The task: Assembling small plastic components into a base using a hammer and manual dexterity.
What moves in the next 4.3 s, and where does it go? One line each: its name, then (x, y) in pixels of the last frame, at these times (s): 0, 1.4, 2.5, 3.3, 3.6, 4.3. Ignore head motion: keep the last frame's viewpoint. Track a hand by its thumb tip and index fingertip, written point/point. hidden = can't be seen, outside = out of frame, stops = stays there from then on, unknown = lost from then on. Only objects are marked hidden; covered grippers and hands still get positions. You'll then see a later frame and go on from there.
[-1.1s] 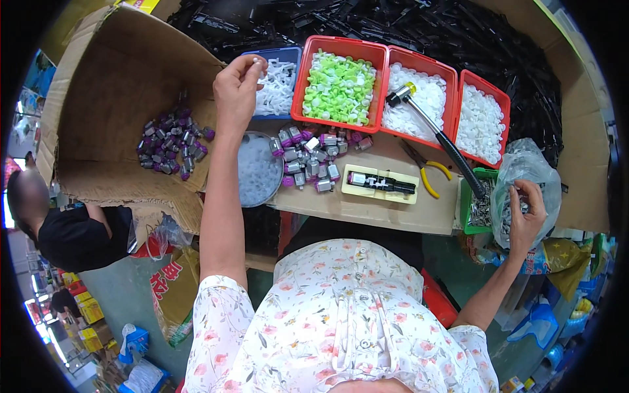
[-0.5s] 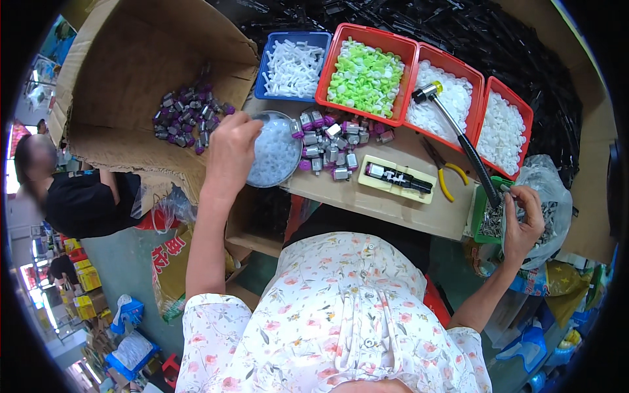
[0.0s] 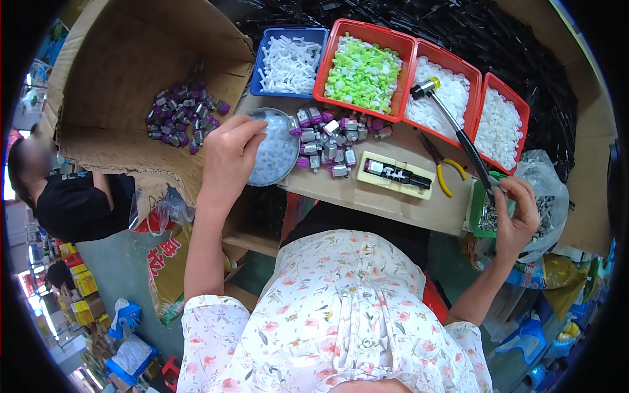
small white plastic pin: hidden (400, 174) (402, 177) (414, 184) (411, 178) (401, 173)
grey plastic lever piece: (498, 187) (418, 181) (422, 187) (426, 192) (424, 185) (414, 179)
left hand: (259, 138)/(264, 126) (388, 179)/(392, 167) (386, 176)/(391, 170) (400, 187)/(407, 175) (389, 190)/(396, 177) unknown
right hand: (495, 192)/(501, 182) (425, 189)/(429, 178) (426, 206)/(435, 187) (427, 205)/(434, 188) (430, 200)/(437, 185) (418, 195)/(423, 178)

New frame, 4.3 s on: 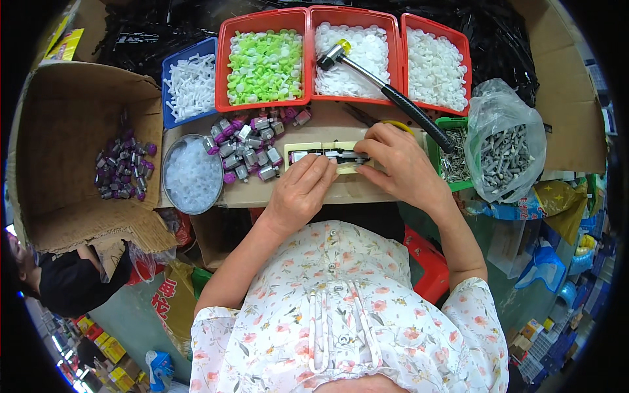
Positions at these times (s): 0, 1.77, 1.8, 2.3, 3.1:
black plastic shell cover: hidden (503, 32) (501, 36) (406, 63) (359, 122)
right hand: (364, 169)/(364, 151) (504, 41)/(505, 37) (502, 38)/(503, 34) (416, 55)/(398, 11) (369, 140)/(366, 111)

